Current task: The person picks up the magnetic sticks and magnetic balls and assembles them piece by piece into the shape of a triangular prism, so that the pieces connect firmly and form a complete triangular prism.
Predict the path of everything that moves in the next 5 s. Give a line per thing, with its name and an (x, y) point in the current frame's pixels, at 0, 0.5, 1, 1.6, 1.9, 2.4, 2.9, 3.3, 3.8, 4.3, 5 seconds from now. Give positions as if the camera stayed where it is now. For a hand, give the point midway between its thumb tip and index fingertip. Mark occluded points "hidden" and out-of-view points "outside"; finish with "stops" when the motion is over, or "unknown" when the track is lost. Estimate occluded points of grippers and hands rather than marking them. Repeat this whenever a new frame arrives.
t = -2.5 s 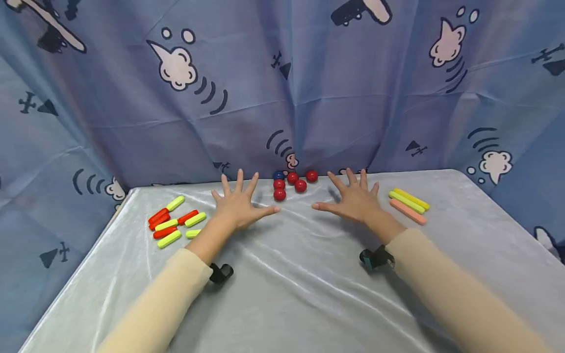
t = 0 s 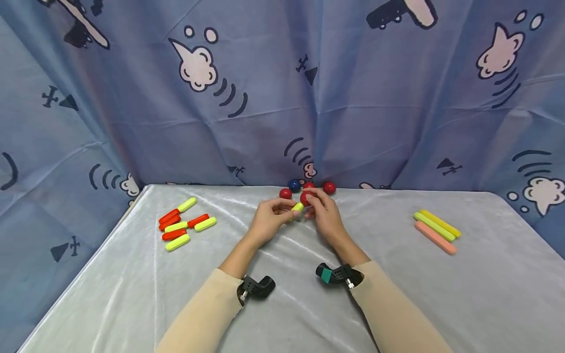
short yellow magnetic stick: (297, 208) (294, 208) (296, 201) (298, 199) (297, 199) (307, 215) stops
red magnetic ball: (306, 198) (308, 211) (315, 207) (317, 205) (317, 205) (315, 228) stops
red magnetic ball: (285, 194) (285, 194) (285, 194) (286, 193) (287, 194) (297, 196) stops
short yellow magnetic stick: (205, 225) (205, 225) (205, 225) (205, 225) (205, 225) (205, 225) (205, 225) (206, 226) (224, 214) (239, 212) (276, 210)
left hand: (306, 209) (300, 201) (293, 184) (294, 188) (295, 187) (300, 189) (239, 203) (225, 220) (244, 205) (256, 213) (291, 209)
right hand: (313, 194) (301, 208) (308, 203) (310, 200) (310, 200) stops

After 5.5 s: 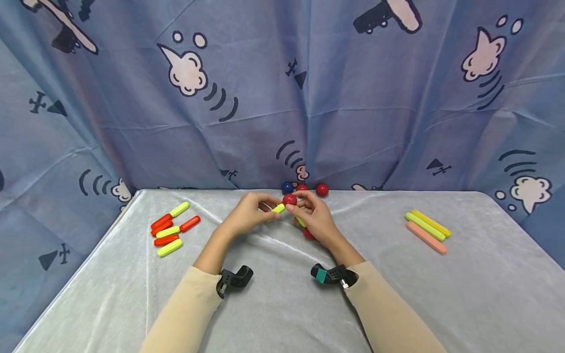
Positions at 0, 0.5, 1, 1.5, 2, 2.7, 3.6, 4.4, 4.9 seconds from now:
short yellow magnetic stick: (301, 222) (305, 216) (312, 216) (314, 216) (314, 218) (308, 217) (306, 218) (295, 217) (294, 223)
red magnetic ball: (308, 233) (309, 234) (311, 235) (310, 234) (311, 237) (298, 233) (294, 232) (278, 219) (278, 224)
red magnetic ball: (290, 200) (302, 195) (313, 197) (317, 197) (317, 199) (318, 201) (319, 204) (312, 215) (313, 225)
short yellow magnetic stick: (277, 210) (285, 201) (296, 198) (299, 197) (298, 199) (302, 193) (304, 193) (306, 197) (306, 207)
short red magnetic stick: (190, 224) (190, 224) (190, 224) (191, 223) (205, 210) (234, 211) (289, 213) (282, 202) (283, 207)
left hand: (291, 210) (279, 203) (220, 203) (208, 221) (218, 211) (247, 210) (299, 209) (293, 211) (294, 212)
right hand: (299, 200) (308, 196) (316, 191) (316, 193) (315, 194) (317, 195) (314, 195) (311, 196) (316, 203)

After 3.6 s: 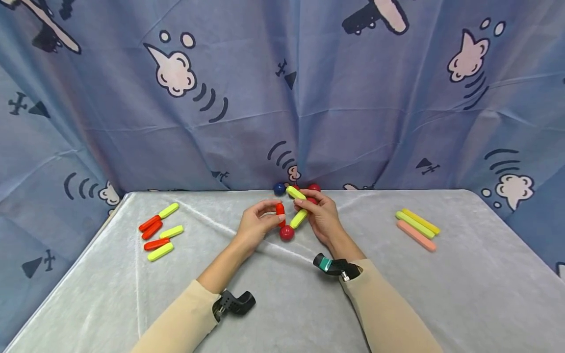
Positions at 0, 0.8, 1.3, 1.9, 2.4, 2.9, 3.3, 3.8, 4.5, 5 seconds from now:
short yellow magnetic stick: (298, 219) (288, 218) (287, 224) stops
red magnetic ball: (286, 232) (270, 220) (270, 225) stops
red magnetic ball: (311, 204) (305, 216) (305, 225) (305, 224) (305, 224) (306, 224) (305, 225) (305, 225) (305, 228) (305, 231)
short yellow magnetic stick: (296, 193) (298, 197) (298, 207) (299, 207) (297, 209) (295, 209) (295, 210) (293, 213) (297, 212) (298, 214)
short red magnetic stick: (281, 214) (274, 203) (275, 207) stops
blue magnetic ball: (279, 188) (279, 188) (279, 188) (279, 188) (278, 189) (281, 188) (283, 192) (288, 197) stops
right hand: (306, 196) (303, 197) (308, 204) (304, 185) (286, 190) (286, 187) (291, 191) (295, 195) (295, 195) (300, 192)

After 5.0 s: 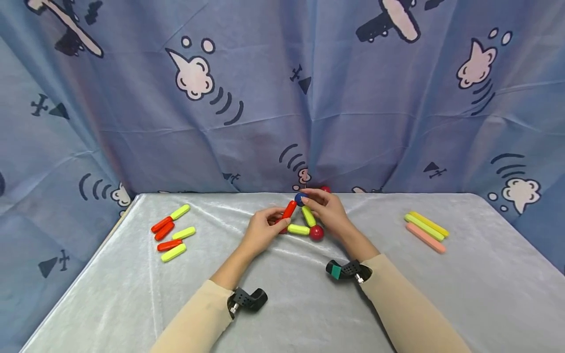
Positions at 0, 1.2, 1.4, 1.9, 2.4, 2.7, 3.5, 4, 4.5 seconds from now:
short yellow magnetic stick: (298, 229) (306, 241) (312, 245) stops
red magnetic ball: (282, 227) (288, 236) (293, 242) stops
red magnetic ball: (316, 233) (324, 240) (331, 244) stops
short yellow magnetic stick: (308, 217) (315, 228) (321, 233) stops
short red magnetic stick: (289, 210) (298, 225) (304, 230) stops
blue magnetic ball: (300, 199) (305, 215) (312, 218) stops
short yellow magnetic stick: (174, 253) (174, 253) (174, 253) (174, 253) (176, 251) (181, 247) (288, 208) (313, 205) (313, 206)
left hand: (299, 215) (310, 228) (310, 241) (241, 235) (195, 247) (200, 247) (299, 205) (325, 204) (231, 215)
right hand: (310, 194) (319, 232) (328, 236) stops

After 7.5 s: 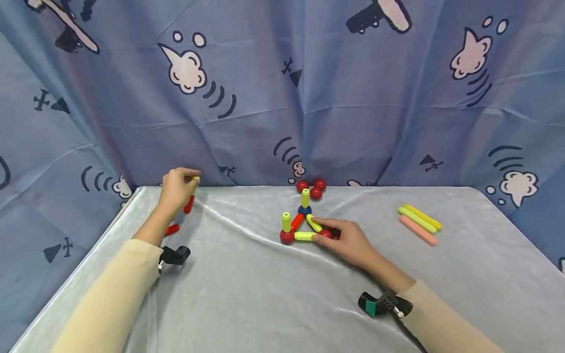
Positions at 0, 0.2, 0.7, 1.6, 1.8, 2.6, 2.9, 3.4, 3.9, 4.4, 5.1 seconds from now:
short yellow magnetic stick: (195, 182) (201, 191) (218, 189) (324, 224) stops
short red magnetic stick: (189, 204) (193, 209) (199, 210) stops
red magnetic ball: (316, 193) (316, 193) (316, 193) (316, 193) (316, 193) (316, 193) (316, 193) (316, 193) (314, 193) (317, 193) (306, 180)
left hand: (209, 176) (216, 179) (228, 177) (339, 216) (340, 222) (298, 220) (297, 232) (296, 231) (297, 233) (297, 227) (296, 228)
right hand: (321, 229) (321, 229) (321, 230) (324, 241) (325, 242) (321, 237) (319, 235) (332, 216) (324, 192) (326, 191) (315, 180)

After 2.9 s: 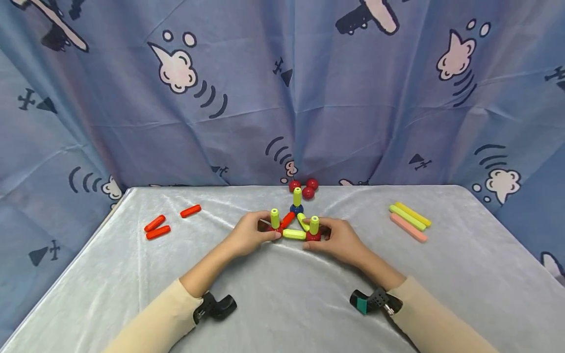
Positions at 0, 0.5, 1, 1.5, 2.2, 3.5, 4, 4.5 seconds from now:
red magnetic ball: (308, 192) (308, 192) (306, 192) (309, 192) (298, 180) stops
red magnetic ball: (313, 184) (313, 184) (313, 184) (313, 184) hidden (309, 196) (306, 173) (274, 201)
right hand: (312, 234) (324, 214) (316, 191) (318, 190) (307, 179) (317, 195) (313, 173) (283, 201)

